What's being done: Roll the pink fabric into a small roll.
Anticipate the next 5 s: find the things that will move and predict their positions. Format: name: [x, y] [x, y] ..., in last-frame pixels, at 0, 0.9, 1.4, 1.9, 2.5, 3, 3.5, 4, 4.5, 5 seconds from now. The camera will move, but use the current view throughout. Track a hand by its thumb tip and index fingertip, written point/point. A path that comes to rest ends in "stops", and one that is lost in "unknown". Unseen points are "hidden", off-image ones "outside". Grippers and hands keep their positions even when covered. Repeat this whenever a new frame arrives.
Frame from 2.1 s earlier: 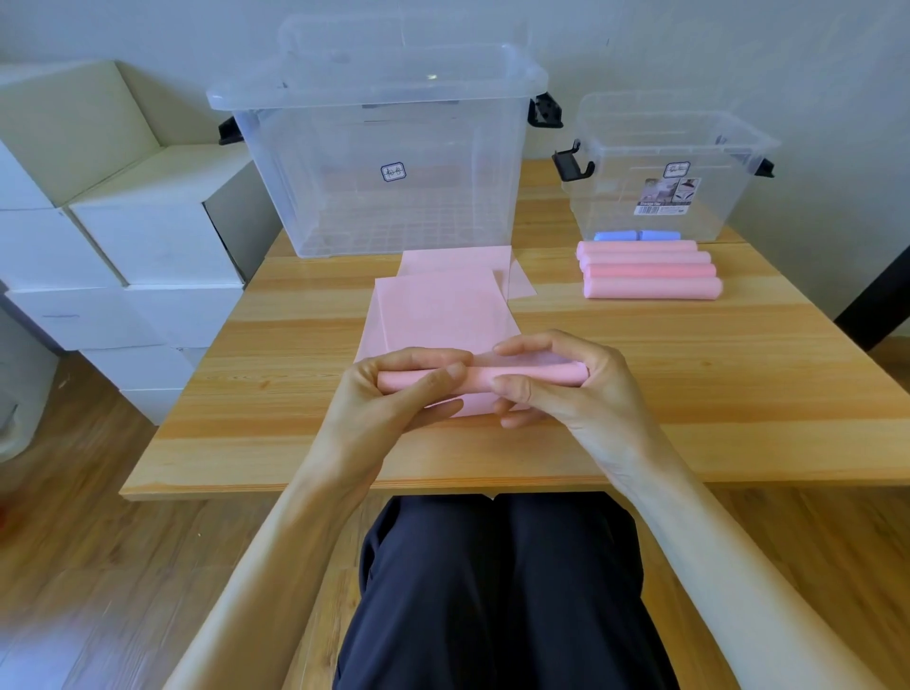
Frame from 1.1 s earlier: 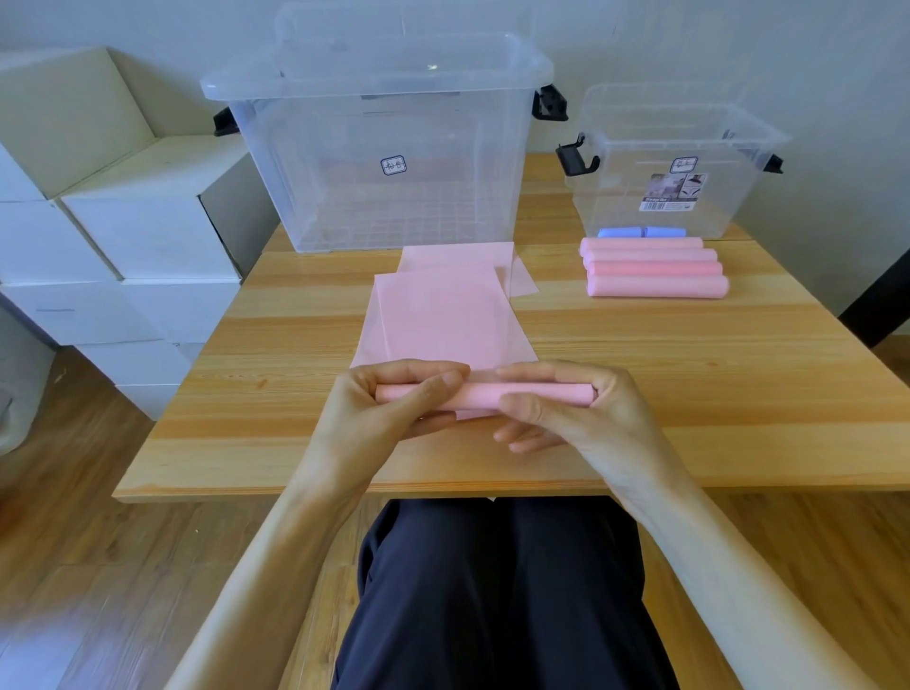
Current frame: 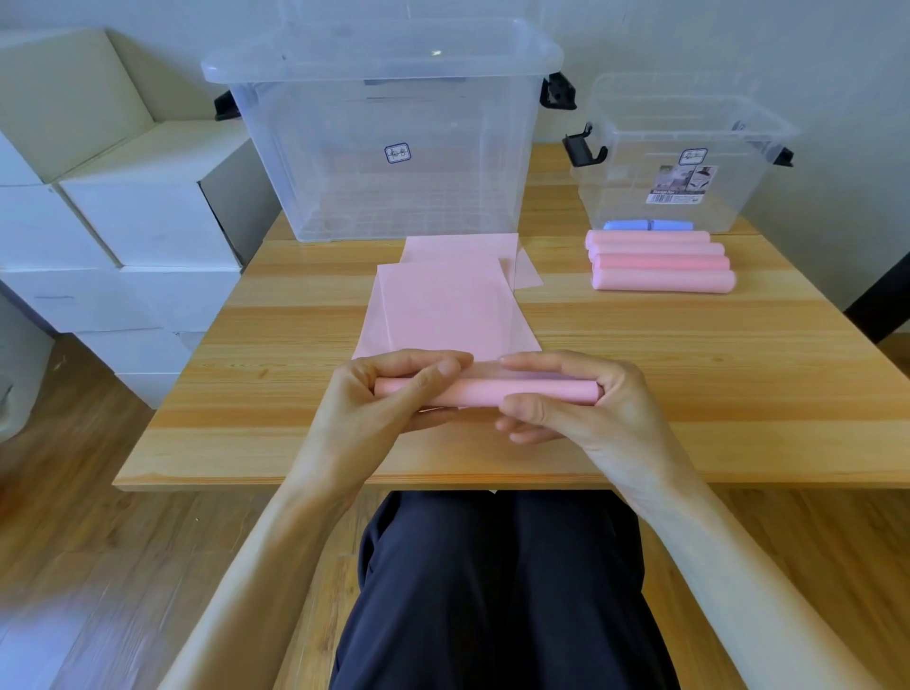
pink fabric strip: [485, 390] [493, 388] [487, 384] [485, 388] [486, 389] [480, 392] [483, 396] [483, 395] [479, 402] [476, 406]
left hand: [454, 366]/[471, 358] [468, 381]/[477, 368] [458, 373]/[472, 360] [455, 372]/[468, 366] [454, 390]/[468, 373] [446, 375]/[460, 369] [450, 395]/[467, 379] [436, 381]/[467, 377] [453, 411]/[462, 387] [441, 401]/[453, 396]
right hand: [507, 399]/[498, 369] [521, 375]/[508, 375] [512, 394]/[505, 371] [511, 396]/[503, 371] [506, 395]/[501, 375] [504, 403]/[497, 384] [514, 383]/[503, 391] [520, 377]/[515, 409] [512, 387]/[502, 406] [506, 398]/[498, 402]

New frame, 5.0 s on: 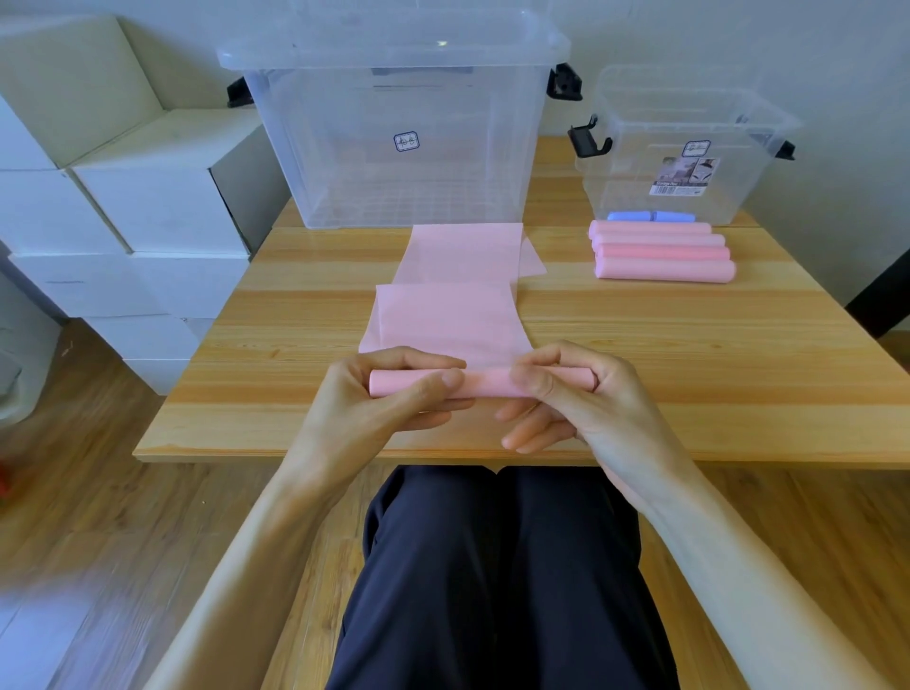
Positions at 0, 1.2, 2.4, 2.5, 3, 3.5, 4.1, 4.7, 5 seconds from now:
pink fabric strip: [483, 380] [482, 378] [479, 381] [479, 383] [475, 384] [479, 380] [475, 382] [469, 397] [466, 398]
left hand: [451, 374]/[461, 371] [449, 373]/[448, 387] [444, 376]/[455, 368] [442, 378]/[452, 373] [434, 376]/[450, 378] [432, 377]/[451, 364] [438, 388]/[450, 367] [435, 422]/[449, 394] [433, 419]/[445, 373]
right hand: [513, 372]/[505, 377] [513, 383]/[503, 353] [516, 379]/[512, 390] [520, 371]/[513, 395] [522, 377]/[511, 376] [538, 357]/[525, 390] [537, 374]/[519, 388] [512, 411]/[505, 399] [514, 403]/[499, 383]

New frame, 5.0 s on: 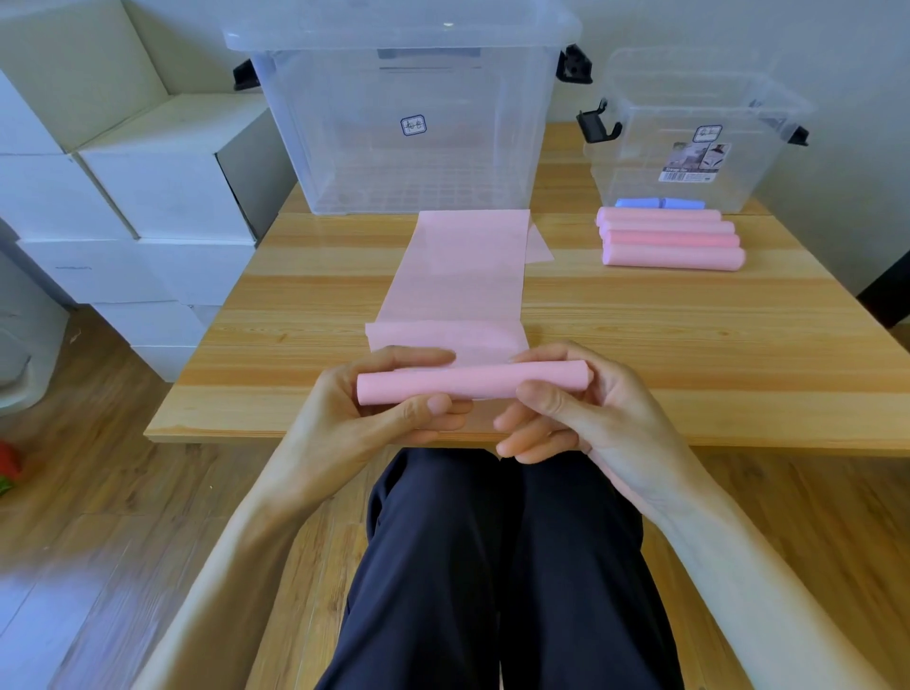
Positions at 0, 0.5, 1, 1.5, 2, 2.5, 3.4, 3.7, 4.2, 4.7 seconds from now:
left hand: [441, 400]/[452, 355] [438, 392]/[452, 355] [440, 392]/[451, 381] [431, 383]/[436, 342] [430, 387]/[440, 376] [421, 372]/[448, 381] [431, 377]/[457, 372] [434, 385]/[459, 372] [429, 381]/[447, 389] [434, 364]/[453, 365]
right hand: [522, 384]/[506, 366] [517, 387]/[510, 375] [511, 388]/[506, 366] [513, 383]/[507, 372] [519, 374]/[519, 392] [516, 377]/[503, 372] [534, 375]/[522, 386] [529, 380]/[516, 389] [503, 407]/[499, 362] [519, 399]/[505, 387]

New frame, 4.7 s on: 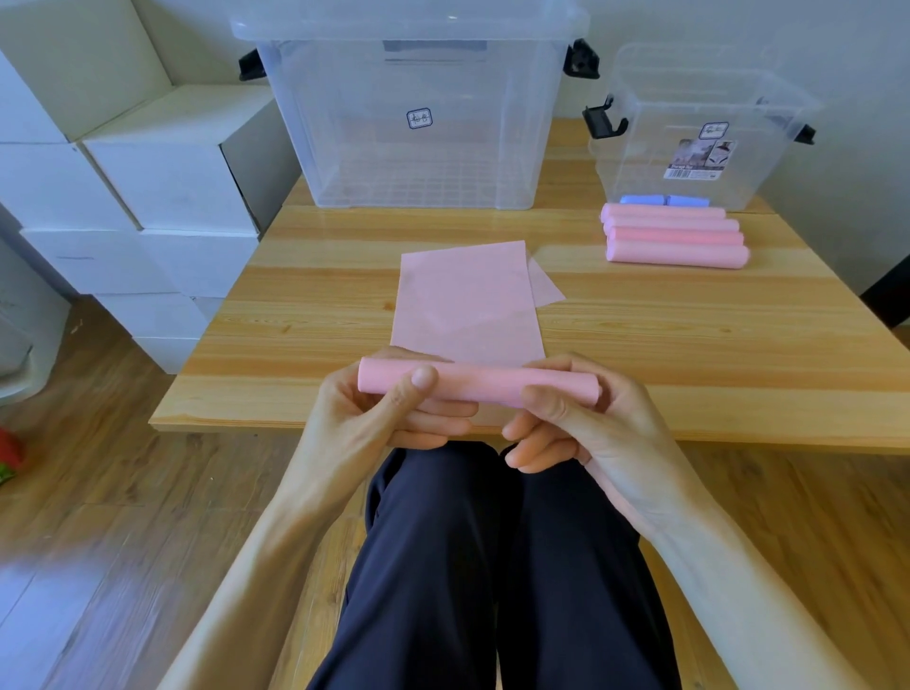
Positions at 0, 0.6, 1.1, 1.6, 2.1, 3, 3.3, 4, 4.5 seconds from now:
left hand: [440, 354]/[459, 356] [449, 389]/[455, 377] [445, 382]/[451, 383] [439, 377]/[453, 371] [443, 381]/[456, 361] [435, 371]/[457, 375] [441, 377]/[467, 377] [444, 378]/[450, 387] [444, 378]/[465, 374]
right hand: [524, 391]/[509, 380] [535, 371]/[515, 364] [539, 365]/[512, 354] [512, 395]/[509, 364] [526, 384]/[527, 382] [525, 389]/[516, 353] [531, 380]/[522, 356] [532, 395]/[521, 360] [535, 385]/[528, 397]

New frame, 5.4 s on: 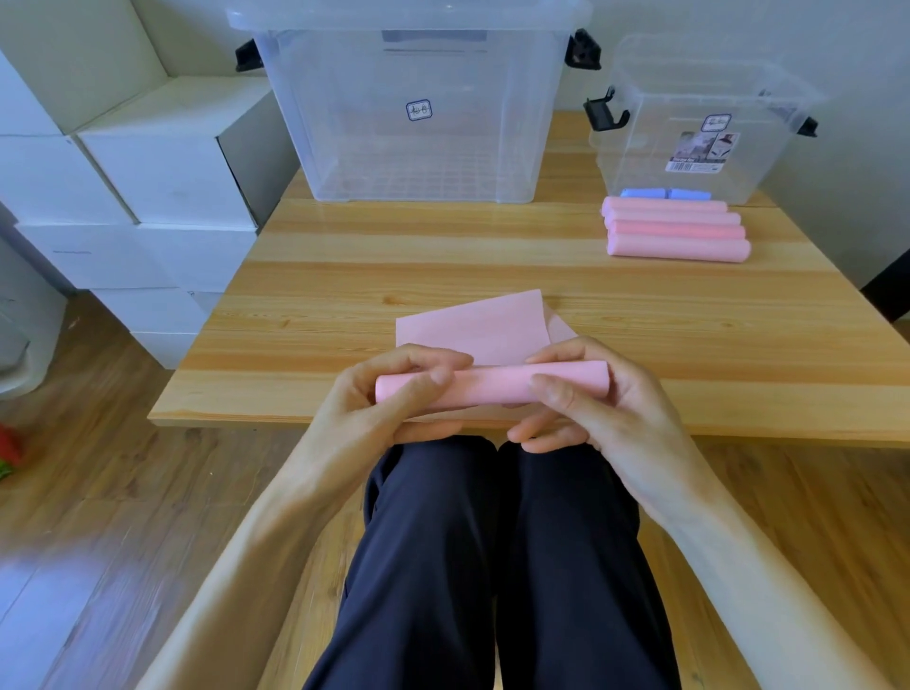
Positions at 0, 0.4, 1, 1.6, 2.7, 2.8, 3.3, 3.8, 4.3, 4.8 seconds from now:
pink fabric strip: [492, 384] [497, 391] [495, 388] [497, 385] [495, 394] stops
left hand: [447, 375]/[471, 371] [455, 379]/[479, 372] [451, 361]/[475, 372] [443, 365]/[472, 365] [451, 369]/[475, 372] [456, 377]/[478, 377] [467, 384]/[484, 374] [459, 386]/[477, 380] [457, 371]/[478, 379] [457, 374]/[481, 372]
right hand: [535, 380]/[524, 370] [530, 388]/[522, 381] [523, 395]/[516, 374] [534, 382]/[520, 366] [524, 405]/[515, 382] [529, 389]/[518, 390] [533, 385]/[519, 379] [525, 397]/[513, 385] [525, 398]/[510, 394] [527, 404]/[523, 384]

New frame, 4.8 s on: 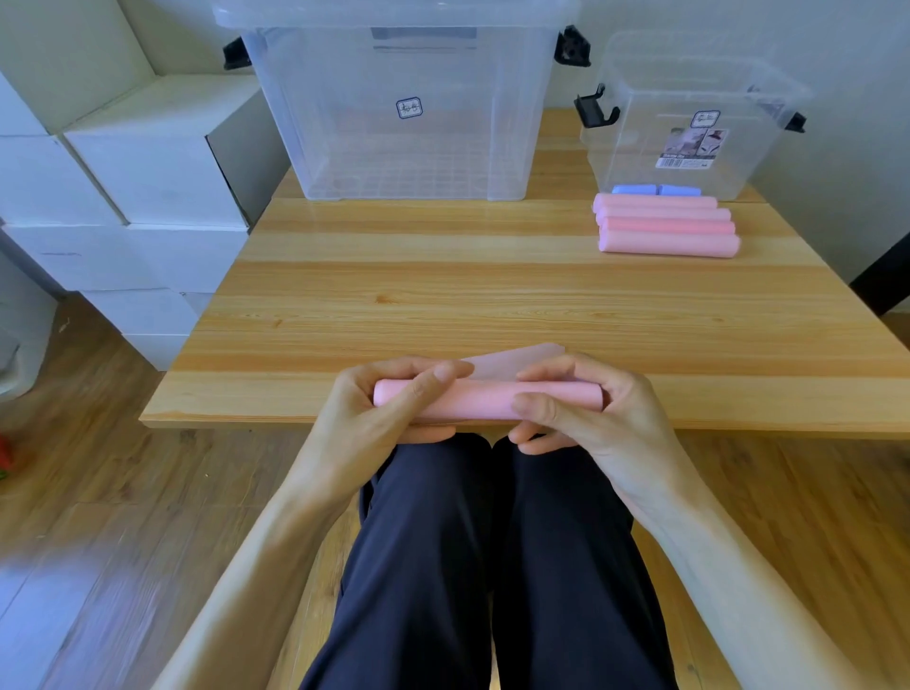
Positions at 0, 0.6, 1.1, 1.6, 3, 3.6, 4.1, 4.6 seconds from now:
pink fabric strip: [488, 398] [494, 389] [495, 394] [499, 401] [539, 352] [657, 274] [675, 260] [670, 262]
left hand: [449, 372]/[473, 370] [451, 378]/[473, 364] [462, 375]/[475, 366] [459, 390]/[479, 374] [490, 363]/[492, 336] [616, 282]/[611, 259] [641, 264]/[637, 244] [614, 272]/[622, 246]
right hand: [518, 400]/[515, 381] [530, 383]/[518, 366] [527, 392]/[522, 374] [538, 377]/[524, 382] [587, 351]/[578, 335] [686, 289]/[687, 264] [697, 274]/[708, 252] [697, 272]/[710, 251]

